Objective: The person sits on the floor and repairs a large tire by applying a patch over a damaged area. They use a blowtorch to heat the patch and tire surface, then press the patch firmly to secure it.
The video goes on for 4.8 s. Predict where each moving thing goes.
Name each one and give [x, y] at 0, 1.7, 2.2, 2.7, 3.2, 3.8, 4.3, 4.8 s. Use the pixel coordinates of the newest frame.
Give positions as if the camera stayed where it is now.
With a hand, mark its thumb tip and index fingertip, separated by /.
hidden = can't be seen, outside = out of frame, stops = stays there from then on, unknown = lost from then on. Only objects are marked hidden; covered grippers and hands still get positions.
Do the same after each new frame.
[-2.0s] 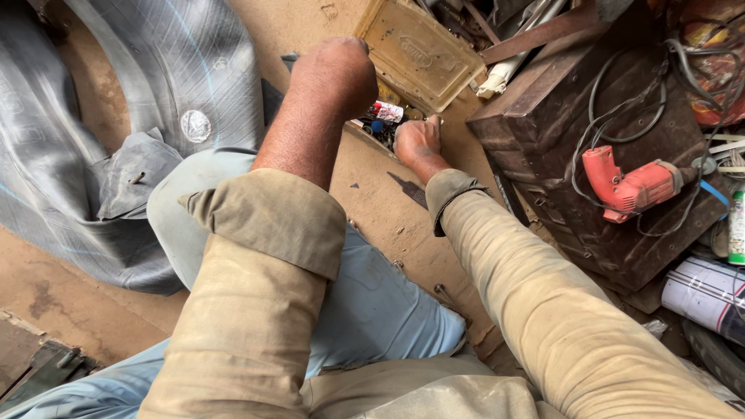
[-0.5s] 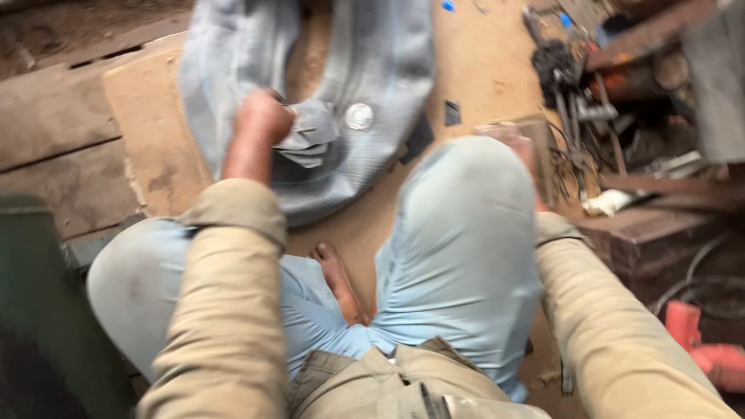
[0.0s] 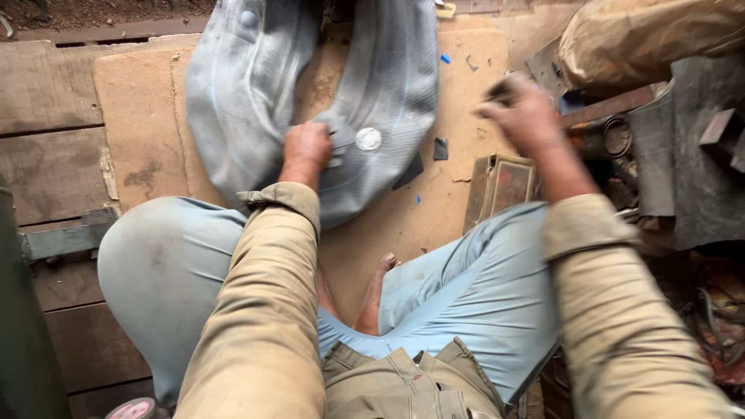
grey rubber inner tube: [320, 116] [405, 244] [405, 244] [405, 244] [331, 103] [323, 94] stops
left hand: [323, 134]/[324, 137] [365, 143]/[354, 121] [341, 189]/[330, 166] [382, 158]/[374, 142] [395, 158]/[396, 141] [388, 145]/[392, 140] stops
right hand: [479, 110]/[490, 97] outside outside outside [418, 133]/[418, 132] [407, 134]/[406, 135] stops

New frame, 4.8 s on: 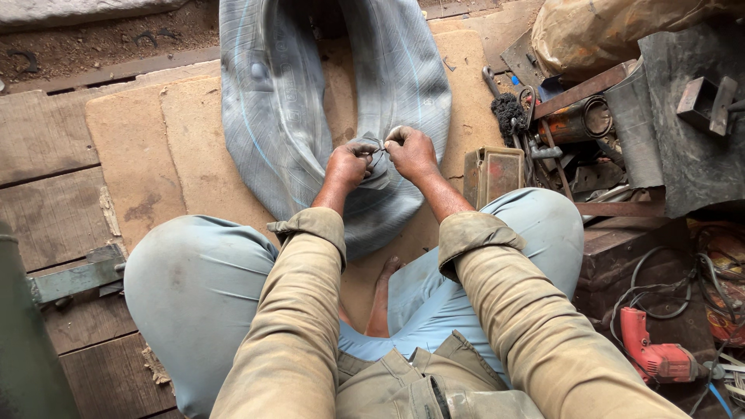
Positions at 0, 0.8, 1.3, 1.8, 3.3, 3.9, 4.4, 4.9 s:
small metal valve tool: [382, 148] [379, 147] [377, 150] [375, 152] [373, 155] [373, 156] [374, 163] [371, 163]
right hand: [388, 143]/[389, 144] [382, 144]/[389, 146] [382, 140]/[392, 150] [377, 141]/[390, 154] [376, 150]/[385, 151] [374, 153]/[382, 147] [377, 152]/[379, 162] [372, 159]/[385, 160]

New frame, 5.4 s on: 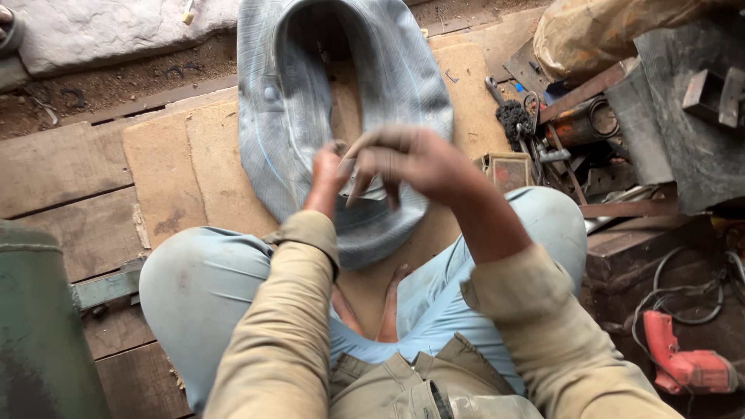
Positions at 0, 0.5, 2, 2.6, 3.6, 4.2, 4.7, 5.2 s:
grey rubber inner tube: [309, 128] [316, 211] hidden [292, 44] [292, 44] [303, 43] [306, 51] [295, 44]
yellow air hose with red and metal nozzle: [189, 9] [189, 9] [189, 9] outside [411, 35] [440, 31] [413, 1] [376, 6]
left hand: [347, 153]/[343, 142] [282, 148]/[252, 115] unknown
right hand: [376, 163]/[361, 164] outside [492, 202]/[490, 206] [509, 191]/[507, 195] outside outside outside outside

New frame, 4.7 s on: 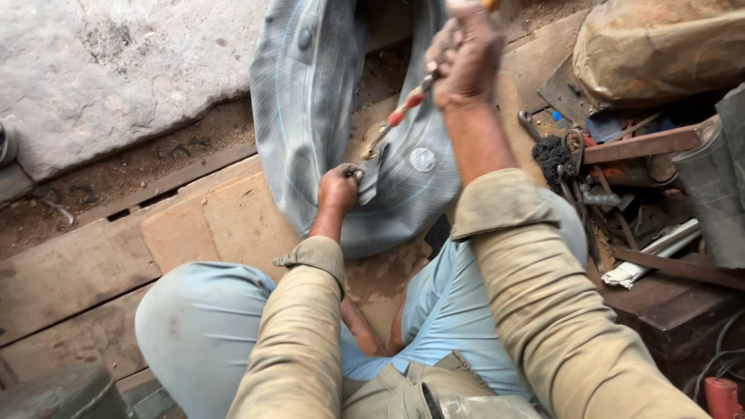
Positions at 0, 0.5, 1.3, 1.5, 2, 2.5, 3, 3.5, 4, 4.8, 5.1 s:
grey rubber inner tube: [326, 111] [316, 107] [314, 106] [312, 101] [306, 104] stops
yellow air hose with red and metal nozzle: [428, 81] [395, 87] [391, 93] [382, 98] [386, 106] [383, 119] [384, 115] [390, 130] stops
left hand: [356, 171]/[355, 167] [355, 168]/[351, 163] [350, 157]/[350, 164] [347, 157]/[350, 165] [351, 163]/[353, 171] [350, 168]/[350, 174] [351, 173]/[350, 176] stops
right hand: outside/[462, 36] [406, 12]/[418, 39] [387, 26]/[399, 50] [373, 38]/[388, 63] [376, 51]/[391, 76] [368, 76]/[385, 98] [356, 93]/[374, 113] [365, 107]/[374, 130] [360, 101]/[362, 119] [360, 104]/[364, 124] [361, 107]/[363, 127]

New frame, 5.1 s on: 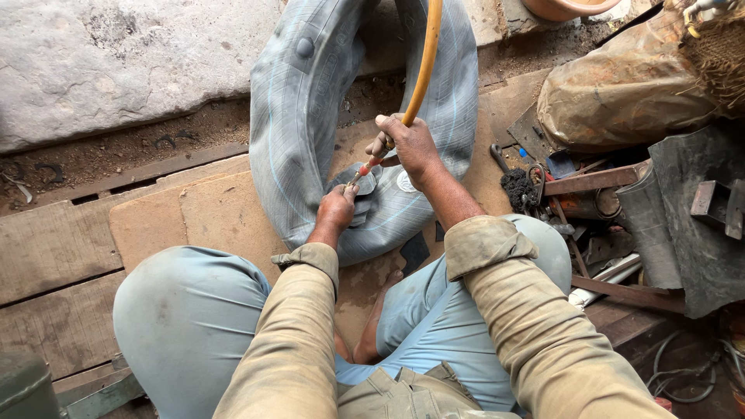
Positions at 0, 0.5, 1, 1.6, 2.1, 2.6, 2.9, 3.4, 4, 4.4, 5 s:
grey rubber inner tube: [312, 119] [312, 117] [311, 120] [312, 125] [314, 122] [314, 113] [312, 112] [312, 114] [308, 122] [304, 133] [290, 126]
yellow air hose with red and metal nozzle: [390, 142] [392, 143] [395, 144] [401, 145] [402, 147] [397, 144] [395, 144] [393, 146] [395, 145] [411, 138] [431, 132]
left hand: [355, 185]/[349, 188] [354, 185]/[347, 187] [354, 186]/[348, 189] [357, 190]/[351, 194] [360, 191]/[353, 194] [356, 190]/[349, 191] [356, 189]/[348, 190] [359, 191]/[351, 192] [362, 191]/[355, 196] [379, 215]/[363, 208] [349, 191]/[341, 183]
right hand: [381, 118]/[380, 136] [379, 118]/[381, 144] [385, 129]/[379, 146] [388, 146]/[383, 162] [389, 144]/[381, 160] [385, 143]/[379, 158] [386, 143]/[379, 158] [384, 140]/[377, 158] [383, 141]/[377, 157] [399, 135]/[393, 152] [418, 118]/[415, 137]

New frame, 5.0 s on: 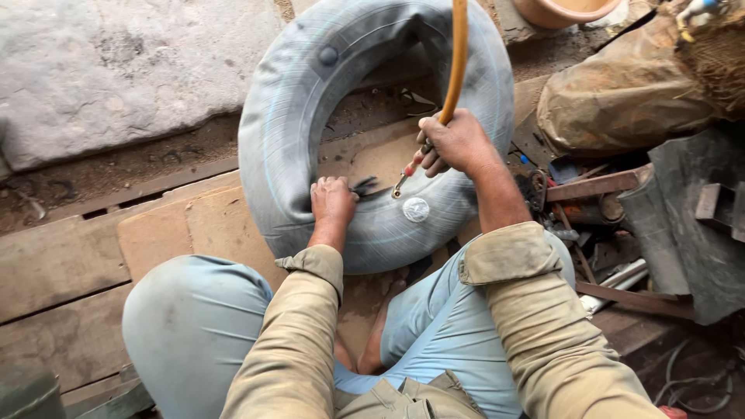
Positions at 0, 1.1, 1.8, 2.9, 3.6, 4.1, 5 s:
grey rubber inner tube: [297, 130] [300, 125] [284, 115] [264, 115] [261, 116] [258, 117] [258, 122]
yellow air hose with red and metal nozzle: [436, 134] [404, 128] [401, 131] [401, 128] [401, 126] [401, 126] [408, 118]
left hand: [355, 194]/[348, 186] [364, 183]/[359, 189] [362, 185]/[358, 191] [363, 185]/[357, 189] [363, 182]/[358, 188] [363, 181]/[358, 190] [362, 175]/[357, 183]
right hand: [424, 120]/[421, 140] [392, 118]/[387, 136] [388, 126]/[384, 143] [387, 122]/[383, 142] [388, 114]/[384, 136] [390, 111]/[386, 135] [396, 104]/[390, 128]

